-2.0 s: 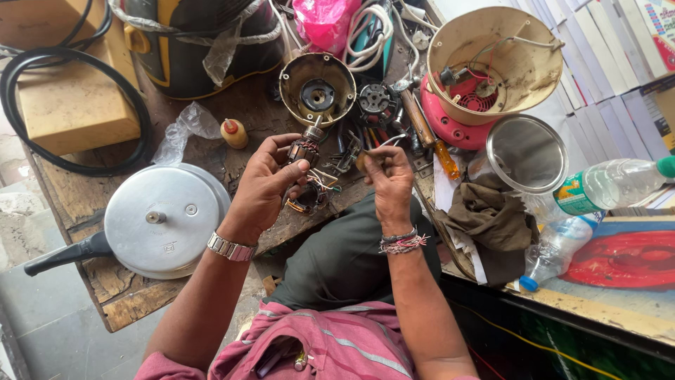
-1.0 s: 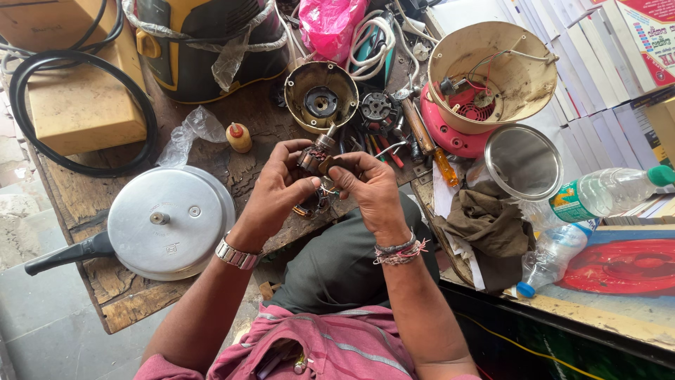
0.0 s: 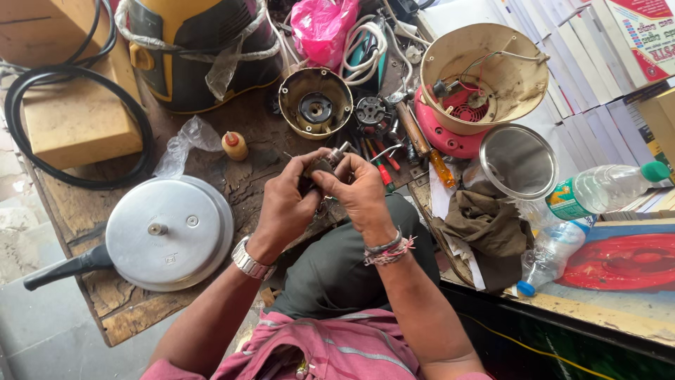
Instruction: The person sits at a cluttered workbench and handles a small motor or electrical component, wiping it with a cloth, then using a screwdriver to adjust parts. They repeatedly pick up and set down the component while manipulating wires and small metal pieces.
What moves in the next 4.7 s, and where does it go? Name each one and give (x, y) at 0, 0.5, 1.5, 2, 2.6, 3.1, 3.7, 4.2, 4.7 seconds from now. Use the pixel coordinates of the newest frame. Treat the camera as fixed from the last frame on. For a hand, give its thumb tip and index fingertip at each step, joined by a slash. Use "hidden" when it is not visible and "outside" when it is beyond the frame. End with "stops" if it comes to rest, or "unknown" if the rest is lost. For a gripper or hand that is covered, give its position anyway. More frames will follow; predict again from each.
copper-wound motor armature: (328, 164) (321, 161) (314, 159) (312, 160) (309, 159) (318, 160) stops
small piece of sandpaper: (322, 169) (322, 169) (338, 168) (350, 156) hidden hidden hidden hidden (334, 159)
left hand: (318, 186)/(322, 151) (318, 181)/(318, 147) (312, 181)/(310, 148) (311, 177)/(309, 151) (310, 174)/(307, 152) (322, 180)/(317, 155) (320, 180)/(315, 154) (318, 180)/(312, 155) (312, 173)/(312, 151)
right hand: (320, 174)/(339, 178) (320, 176)/(340, 179) (335, 172)/(351, 174) (354, 161)/(363, 145) (326, 182)/(316, 162) (332, 183)/(313, 161) (331, 184)/(314, 160) (331, 181)/(314, 155) (345, 169)/(342, 148)

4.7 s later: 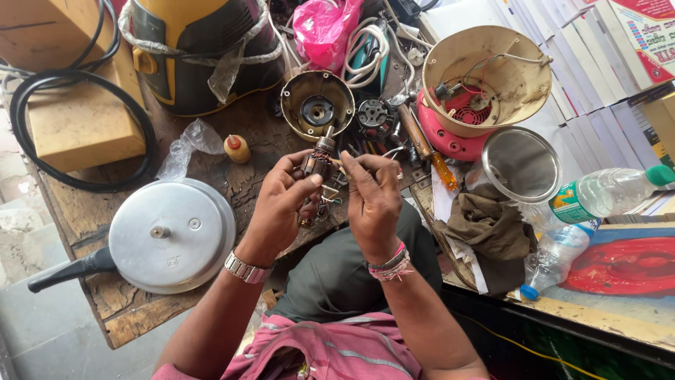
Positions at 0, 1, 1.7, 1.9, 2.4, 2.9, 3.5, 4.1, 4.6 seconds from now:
copper-wound motor armature: (319, 161) (306, 168) (302, 169) (302, 166) (301, 165) (297, 167) (300, 166) (301, 167) (259, 171)
small piece of sandpaper: (336, 163) (324, 172) (324, 169) (324, 168) (324, 165) hidden hidden hidden hidden
left hand: (315, 177)/(315, 154) (285, 159)/(320, 164) (285, 158)/(311, 171) (283, 155)/(313, 167) (283, 153)/(316, 165) (276, 156)/(308, 165) (283, 164)/(308, 175) (277, 160)/(306, 167) (254, 169)/(271, 167)
right hand: (347, 173)/(344, 152) (336, 185)/(330, 164) (323, 191)/(307, 168) (325, 192)/(306, 171) (335, 174)/(331, 156) (326, 182)/(313, 160) (319, 190)/(303, 164) (339, 178)/(331, 157) (362, 191)/(365, 178)

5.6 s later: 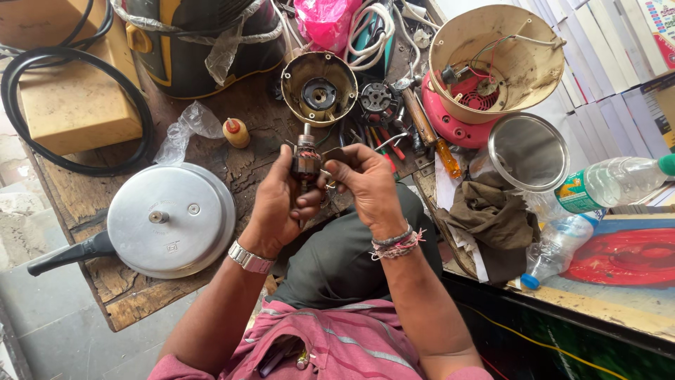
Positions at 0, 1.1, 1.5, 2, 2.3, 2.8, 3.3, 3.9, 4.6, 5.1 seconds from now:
small piece of sandpaper: (334, 157) (337, 161) (336, 166) (343, 161) (340, 163) (331, 160) (351, 156) (324, 164) hidden hidden
left hand: (280, 145)/(314, 166) (294, 146)/(320, 171) (295, 146)/(317, 173) (296, 148)/(319, 170) (295, 153)/(320, 167) (284, 149)/(310, 170) (292, 146)/(317, 163) (301, 158)/(315, 174) (284, 154)/(303, 164) (279, 140)/(310, 152)
right hand: (332, 164)/(335, 156) (340, 164)/(342, 157) (336, 172)/(338, 165) (343, 167)/(347, 147) (339, 174)/(342, 168) (327, 169)/(340, 148) (345, 166)/(345, 148) (323, 170)/(327, 165) (305, 172)/(315, 166) (330, 159)/(329, 156)

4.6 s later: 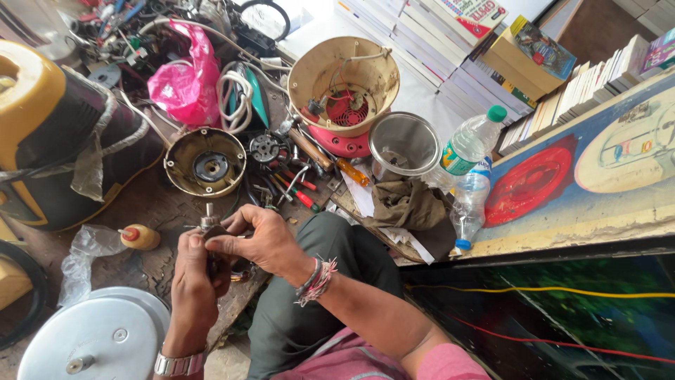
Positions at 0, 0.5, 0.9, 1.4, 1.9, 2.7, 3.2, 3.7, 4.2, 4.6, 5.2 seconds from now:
copper-wound motor armature: (212, 237) (208, 238) (215, 222) (216, 222) (218, 218) (207, 214) (211, 214) (215, 225) (204, 236) (159, 239) (195, 217)
small piece of sandpaper: hidden hidden (243, 204) (227, 218) (219, 216) (244, 195) (221, 210) (212, 223) (222, 235) (229, 237) (239, 240)
left hand: (189, 237)/(215, 237) (179, 226)/(216, 223) (185, 219)/(222, 217) (193, 218)/(220, 226) (194, 213)/(215, 223) (176, 209)/(215, 208) (184, 210)/(219, 218) (181, 221)/(221, 228) (134, 237)/(208, 225) (115, 239)/(162, 233) (176, 229)/(187, 214)
right hand: (218, 243)/(228, 232) (238, 221)/(238, 218) (246, 211)/(246, 205) (222, 225)/(235, 218) (221, 223)/(237, 214) (249, 198)/(253, 192) (218, 216)/(228, 209) (204, 231)/(227, 221) (224, 240)/(244, 224) (305, 194)/(316, 190) (241, 250)/(243, 229)

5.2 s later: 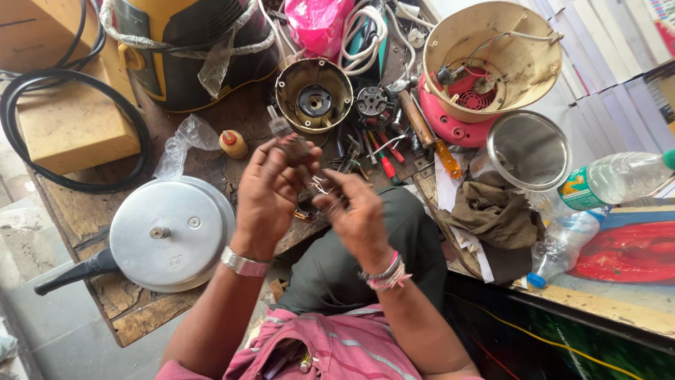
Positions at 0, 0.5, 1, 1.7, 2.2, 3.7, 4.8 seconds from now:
copper-wound motor armature: (293, 147) (305, 165) (308, 168) (285, 178) (288, 170) (313, 184) (314, 174)
small piece of sandpaper: (322, 184) (328, 189) hidden hidden (368, 143) (320, 158) (323, 150)
left hand: (275, 152)/(286, 140) (308, 175)/(314, 144) (298, 170)/(307, 153) (266, 154)/(292, 160) (273, 156)/(291, 153) (325, 193)/(318, 163) (320, 181)/(320, 162)
right hand: (322, 194)/(330, 175) (334, 199)/(317, 206) (333, 198)/(318, 213) (360, 172)/(364, 159) (372, 151)/(373, 141) (317, 161)/(328, 157) (326, 155)/(333, 149)

